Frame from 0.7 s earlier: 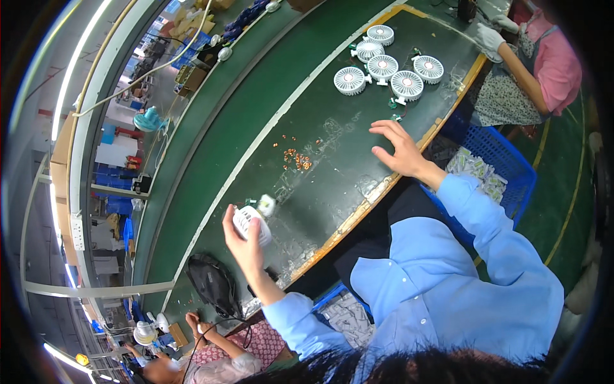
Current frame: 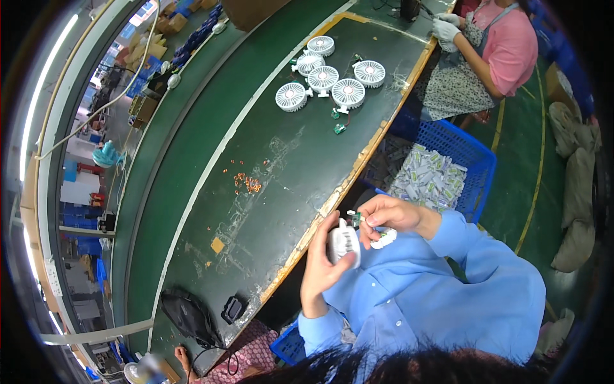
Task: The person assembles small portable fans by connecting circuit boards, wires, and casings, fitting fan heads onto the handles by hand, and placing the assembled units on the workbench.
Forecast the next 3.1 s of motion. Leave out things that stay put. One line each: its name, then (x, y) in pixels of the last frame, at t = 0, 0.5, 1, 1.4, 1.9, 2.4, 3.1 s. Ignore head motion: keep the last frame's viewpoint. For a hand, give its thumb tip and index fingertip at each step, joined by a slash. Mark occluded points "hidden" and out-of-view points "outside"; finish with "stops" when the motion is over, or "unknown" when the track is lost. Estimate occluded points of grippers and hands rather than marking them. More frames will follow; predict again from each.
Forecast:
white fan head with wired circuit board: (343, 246) (349, 230) (382, 247) (333, 248) (358, 231) (372, 229) (372, 235)
small white and green battery: (384, 238) (389, 248) (419, 257) (423, 188) hidden hidden hidden
left hand: (353, 256)/(336, 215) (368, 234)/(366, 222) (360, 254)/(357, 254) (330, 252)/(320, 248) (318, 247)/(305, 243) (348, 243)/(339, 220) (345, 250)/(333, 233)
right hand: (369, 223)/(373, 234) (372, 236)/(381, 247) (399, 257)/(414, 260) (419, 196)/(422, 182) (368, 245)/(346, 224) (376, 239)/(365, 223) (375, 252)/(377, 226)

